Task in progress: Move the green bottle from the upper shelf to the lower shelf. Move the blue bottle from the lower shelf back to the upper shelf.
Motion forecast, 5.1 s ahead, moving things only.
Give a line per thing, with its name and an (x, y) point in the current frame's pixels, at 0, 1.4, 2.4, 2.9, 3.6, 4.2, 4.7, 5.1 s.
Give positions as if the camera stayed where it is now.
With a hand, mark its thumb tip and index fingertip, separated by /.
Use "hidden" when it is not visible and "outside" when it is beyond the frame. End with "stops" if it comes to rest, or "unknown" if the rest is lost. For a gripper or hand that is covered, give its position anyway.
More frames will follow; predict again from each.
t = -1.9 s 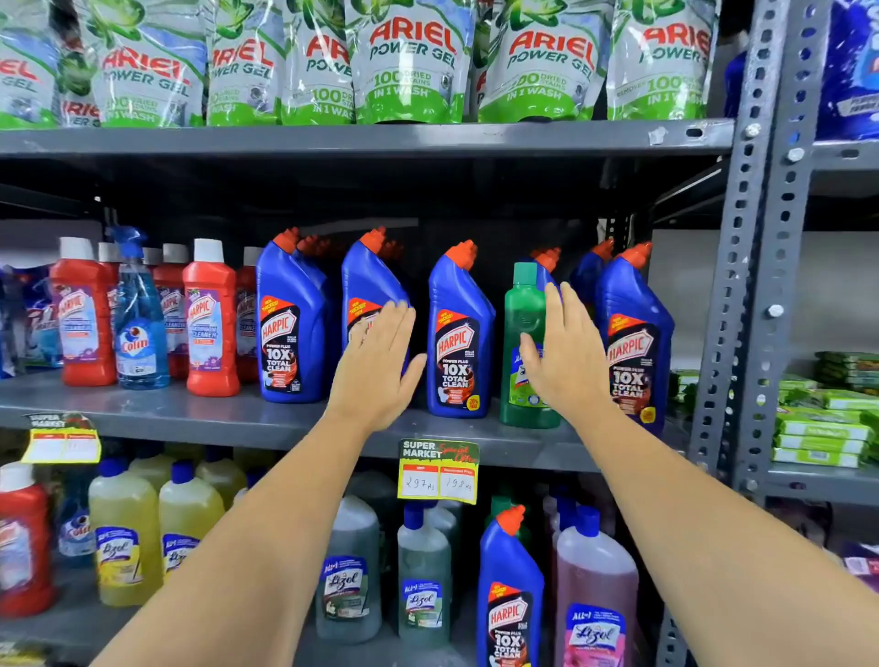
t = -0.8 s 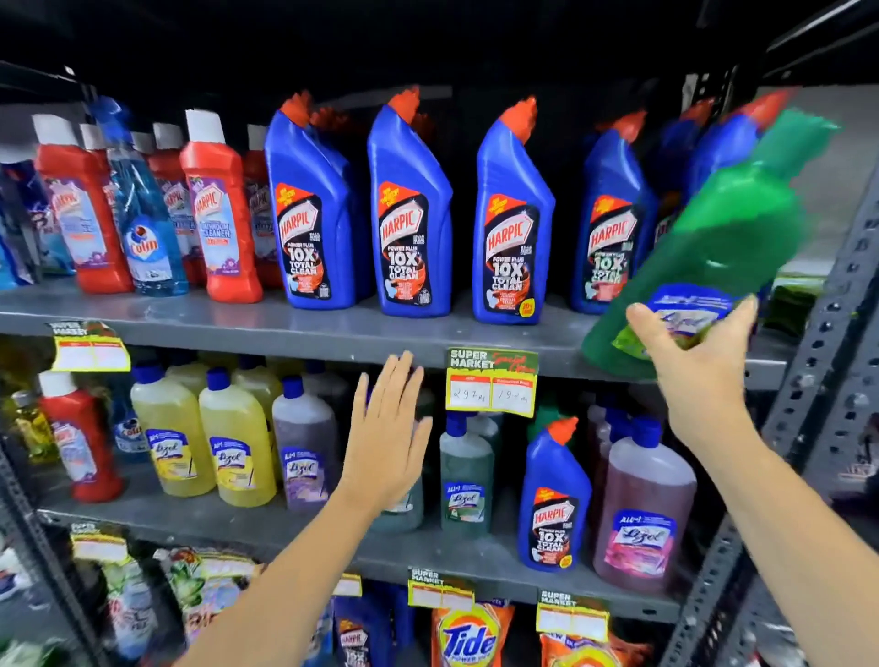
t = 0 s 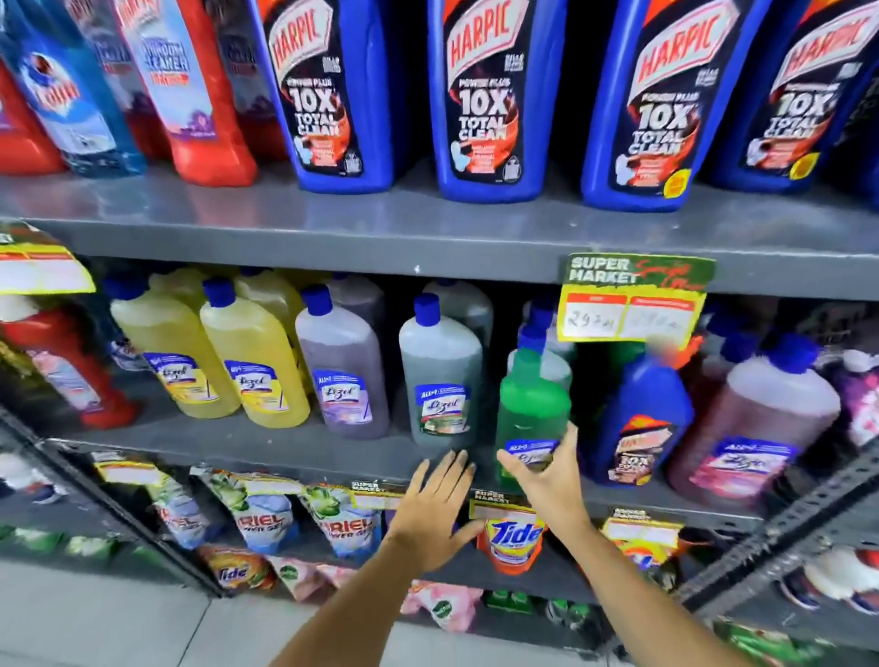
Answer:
green Lizol bottle: (532, 419) (535, 438) (535, 438) (535, 438) (535, 438) (533, 422) (580, 421) (640, 427)
blue Harpic bottle: (643, 419) (665, 461) outside (860, 30) (865, 28) (854, 57) stops
left hand: (482, 516)/(463, 483) (469, 495)/(474, 454) (531, 251)/(534, 230) (529, 253)/(530, 229) (530, 259)/(539, 220) (465, 505)/(448, 491) (464, 514)/(451, 479) (467, 514)/(449, 482)
right hand: (502, 460)/(540, 423) (597, 481)/(700, 452) (784, 110)/outside (728, 156)/outside (773, 151)/outside (482, 460)/(553, 413) (530, 457)/(605, 418) (583, 462)/(664, 425)

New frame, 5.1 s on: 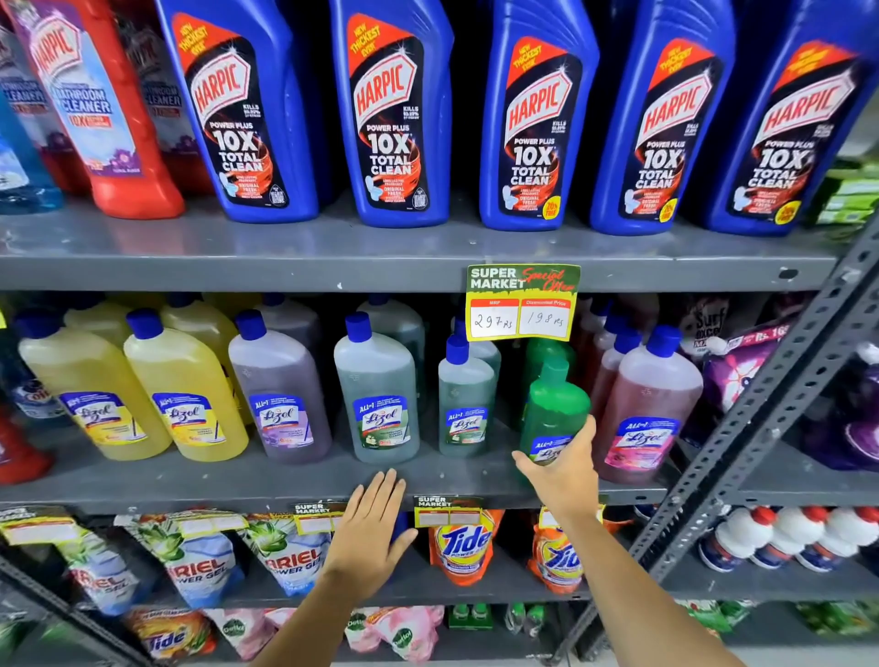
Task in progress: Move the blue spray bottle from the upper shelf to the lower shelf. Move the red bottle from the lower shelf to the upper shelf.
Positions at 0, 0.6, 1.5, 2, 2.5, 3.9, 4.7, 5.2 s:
green Lizol bottle: (554, 415) (552, 402) (442, 457) hidden hidden hidden hidden hidden
blue Colin spray bottle: (14, 151) (14, 151) (14, 151) (14, 151) outside (86, 435) (133, 422) outside
left hand: (412, 520)/(394, 493) (413, 520)/(393, 490) (24, 462)/(18, 403) outside outside (51, 520)/(78, 512) (56, 541)/(84, 501) (48, 539)/(75, 502)
right hand: (513, 455)/(577, 414) (511, 437)/(576, 402) (116, 366)/(126, 285) outside outside (69, 490)/(88, 429) (142, 471)/(168, 443) (100, 433)/(112, 428)

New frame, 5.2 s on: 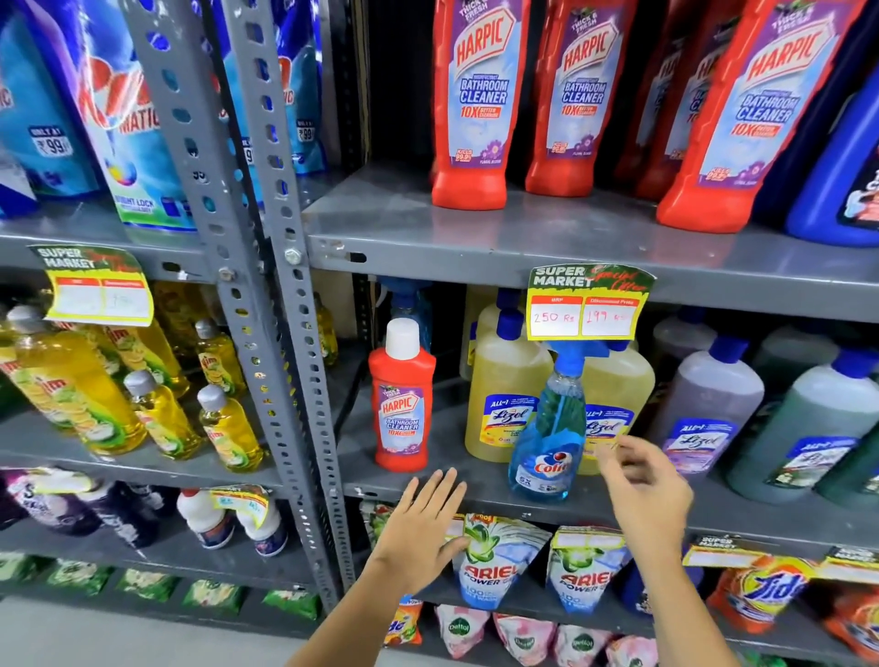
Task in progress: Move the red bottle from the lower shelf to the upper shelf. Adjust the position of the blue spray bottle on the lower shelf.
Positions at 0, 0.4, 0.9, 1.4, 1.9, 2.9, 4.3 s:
red Harpic bathroom cleaner bottle: (402, 399) (403, 400) (406, 406) outside (629, 71) (611, 75) (607, 73)
left hand: (463, 538)/(450, 499) (458, 533)/(448, 500) (461, 534)/(454, 481) (460, 272)/(449, 192) (477, 269)/(444, 226) stops
right hand: (595, 447)/(609, 443) (392, 437)/(420, 388) (396, 449)/(408, 405) (634, 94)/outside (590, 157)/(636, 90) (576, 183)/(596, 135) (578, 176)/(595, 152)

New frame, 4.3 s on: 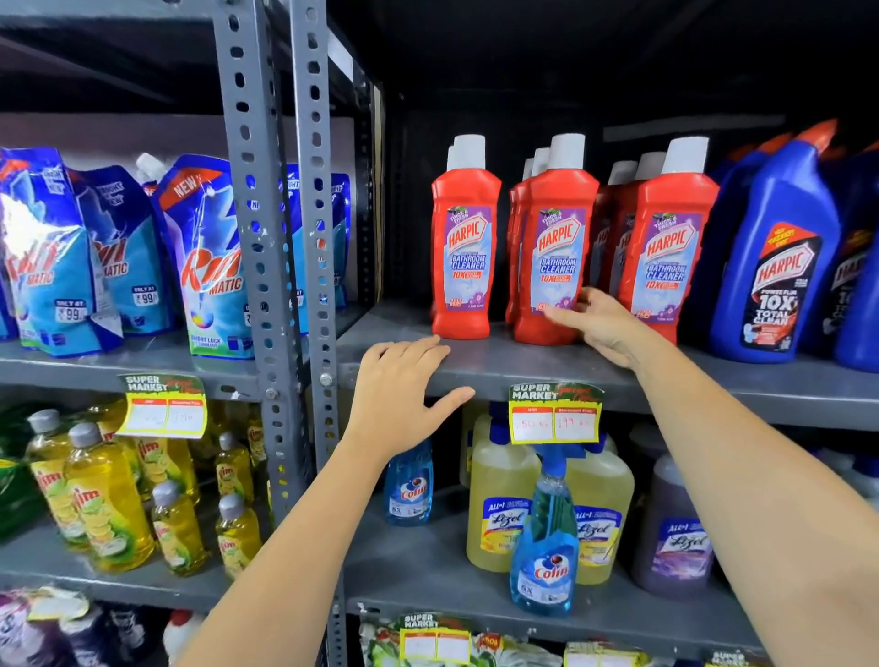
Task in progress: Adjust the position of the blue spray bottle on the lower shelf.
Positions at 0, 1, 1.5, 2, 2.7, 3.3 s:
blue Colin spray bottle: (547, 535) (538, 533) (434, 506) (418, 496) (411, 494) (407, 493)
left hand: (466, 385)/(442, 351) (417, 649)/(403, 617) (417, 655)/(402, 586) (419, 654)/(402, 586) (422, 657)/(403, 587) (425, 664)/(404, 589)
right hand: (542, 316)/(555, 296) (528, 578)/(547, 530) (424, 551)/(448, 517) (413, 540)/(434, 502) (411, 537)/(426, 496) (404, 538)/(422, 496)

